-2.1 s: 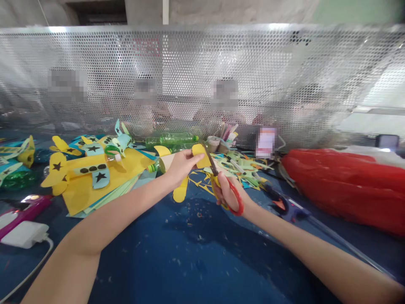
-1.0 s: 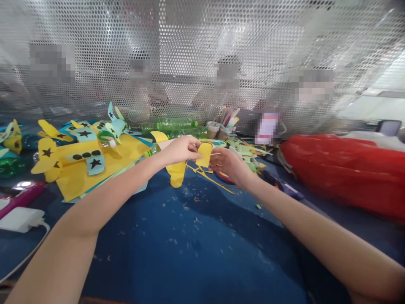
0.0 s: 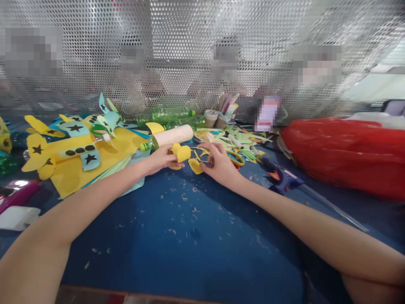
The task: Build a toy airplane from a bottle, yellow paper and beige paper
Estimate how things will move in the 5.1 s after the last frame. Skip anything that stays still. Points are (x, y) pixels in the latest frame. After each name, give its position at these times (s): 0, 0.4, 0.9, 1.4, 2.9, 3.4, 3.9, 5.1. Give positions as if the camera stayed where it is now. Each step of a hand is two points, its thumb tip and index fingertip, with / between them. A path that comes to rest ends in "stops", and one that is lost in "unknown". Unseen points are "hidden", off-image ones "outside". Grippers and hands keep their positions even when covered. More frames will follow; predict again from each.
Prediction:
red-handled scissors: (229, 155) (229, 155) (229, 155) (229, 155) (229, 155) (229, 155) (229, 155) (218, 157)
rounded yellow paper piece: (182, 153) (189, 157) (186, 154) (183, 159) (174, 159) (178, 162) (181, 158) (181, 147)
left hand: (184, 158)/(186, 153) (186, 162)/(184, 144) (184, 164)/(183, 162) (184, 165)/(176, 168) (156, 133)/(171, 149) (168, 138)/(177, 155) (168, 140)/(178, 152) (179, 152)/(178, 147)
right hand: (201, 164)/(198, 147) (194, 165)/(196, 166) (200, 159)/(195, 154) (200, 166)/(195, 159) (193, 168)/(188, 167) (194, 168)/(188, 167) (194, 167)/(189, 161) (217, 155)/(223, 154)

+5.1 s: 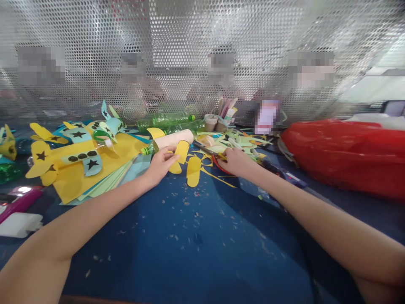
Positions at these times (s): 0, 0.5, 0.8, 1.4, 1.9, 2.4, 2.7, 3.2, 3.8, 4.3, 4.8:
red-handled scissors: (219, 160) (225, 153) (223, 155) (215, 162) (214, 162) (213, 162) stops
rounded yellow paper piece: (182, 151) (178, 147) (181, 142) (190, 144) (192, 148) (192, 148) (191, 149) (190, 150) (188, 150) (184, 149) (182, 148)
left hand: (180, 156)/(179, 152) (176, 149)/(176, 149) (181, 143)/(181, 146) (191, 145)/(191, 146) (193, 149)/(190, 151) (193, 150)/(190, 152) (194, 146)/(194, 149) (192, 144)/(192, 152) (191, 143)/(190, 154) (186, 142)/(187, 145) (182, 141)/(184, 143)
right hand: (218, 158)/(224, 158) (212, 152)/(225, 158) unknown

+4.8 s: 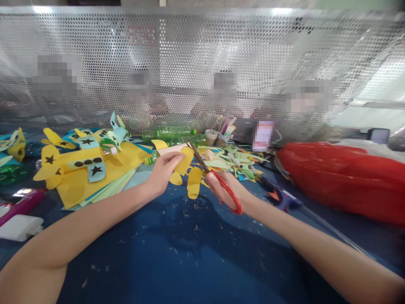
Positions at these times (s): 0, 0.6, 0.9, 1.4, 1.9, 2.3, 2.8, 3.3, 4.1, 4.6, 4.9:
red-handled scissors: (211, 176) (212, 175) (211, 175) (212, 175) (212, 177) (212, 177) (212, 178) (212, 178) (213, 176) (223, 170) (218, 173)
rounded yellow paper piece: (185, 160) (183, 160) (182, 159) (182, 159) (185, 161) (186, 162) (186, 162) (185, 162) (181, 159) (181, 163) (185, 171)
left hand: (185, 155)/(187, 156) (184, 153)/(185, 157) (185, 151)/(186, 154) (186, 152)/(187, 155) (190, 153)/(190, 158) (192, 155)/(192, 161) (191, 155)/(192, 160) (190, 155)/(192, 159) (187, 155)/(188, 155) (187, 160)/(187, 159) (188, 165)/(184, 163)
right hand: (202, 172)/(215, 187) (203, 172)/(217, 188) (201, 173)/(216, 188) (203, 172)/(213, 189) (207, 176)/(209, 190) (205, 175)/(210, 189) (205, 174)/(214, 189) (203, 174)/(216, 189) (202, 174)/(217, 188) (207, 168)/(221, 174) (219, 166)/(220, 162)

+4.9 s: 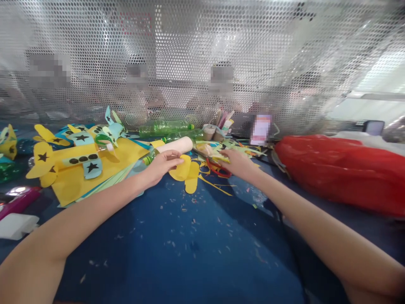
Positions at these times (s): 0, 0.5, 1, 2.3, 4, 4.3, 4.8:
blue hot glue gun: (280, 190) (280, 190) (280, 190) hidden (254, 165) (225, 164) (225, 171)
rounded yellow paper piece: (182, 166) (197, 175) (212, 180) (207, 182) (208, 186) stops
rounded yellow paper piece: (192, 178) (192, 178) (192, 178) (189, 178) (184, 174) stops
left hand: (185, 160)/(182, 157) (193, 169)/(191, 171) (179, 165)/(182, 164) (196, 189)/(188, 177) (187, 181)/(185, 179) (188, 180)/(184, 178) (186, 183)/(186, 177)
right hand: (217, 160)/(217, 156) (198, 175)/(200, 175) (213, 177)/(211, 177) (204, 179)/(203, 180) (238, 173)/(238, 177) (214, 172)/(224, 175) (214, 174)/(218, 183)

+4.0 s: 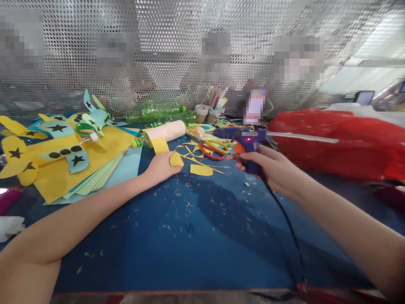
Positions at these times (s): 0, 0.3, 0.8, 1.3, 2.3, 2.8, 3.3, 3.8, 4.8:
blue hot glue gun: (248, 144) (217, 145) (216, 154) (210, 166) (204, 167) (203, 167) (205, 166) (207, 163) hidden
right hand: (231, 154)/(231, 158) (207, 155)/(217, 157) (207, 157)/(211, 166) (202, 166)/(210, 183) (197, 172)/(211, 187) (197, 172)/(211, 186) (199, 170)/(211, 183) (202, 167)/(214, 180) unknown

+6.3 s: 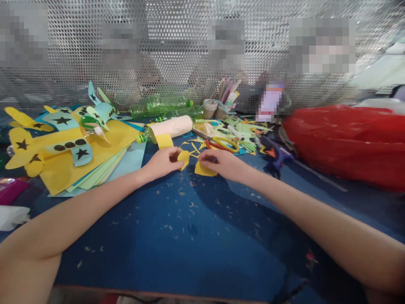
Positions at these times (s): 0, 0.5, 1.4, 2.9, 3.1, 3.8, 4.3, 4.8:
rounded yellow paper piece: (205, 170) (196, 172) (194, 172) (193, 172) (192, 172) (194, 174) (193, 167) (190, 166)
rounded yellow paper piece: (184, 159) (180, 157) (181, 157) (184, 157) (183, 157) (187, 153) (191, 145) (190, 146)
left hand: (183, 163)/(182, 162) (182, 165)/(178, 162) (181, 165)/(179, 162) (187, 162)/(181, 163) (187, 158)/(181, 164) (187, 159)/(189, 157) (186, 156)/(184, 153) (184, 154)/(183, 150)
right hand: (200, 163)/(199, 165) (191, 164)/(196, 160) (191, 164)/(194, 162) (196, 165)/(186, 167) (196, 167)/(186, 169) (193, 162)/(193, 155) (194, 158)/(197, 153) (193, 157)/(196, 150)

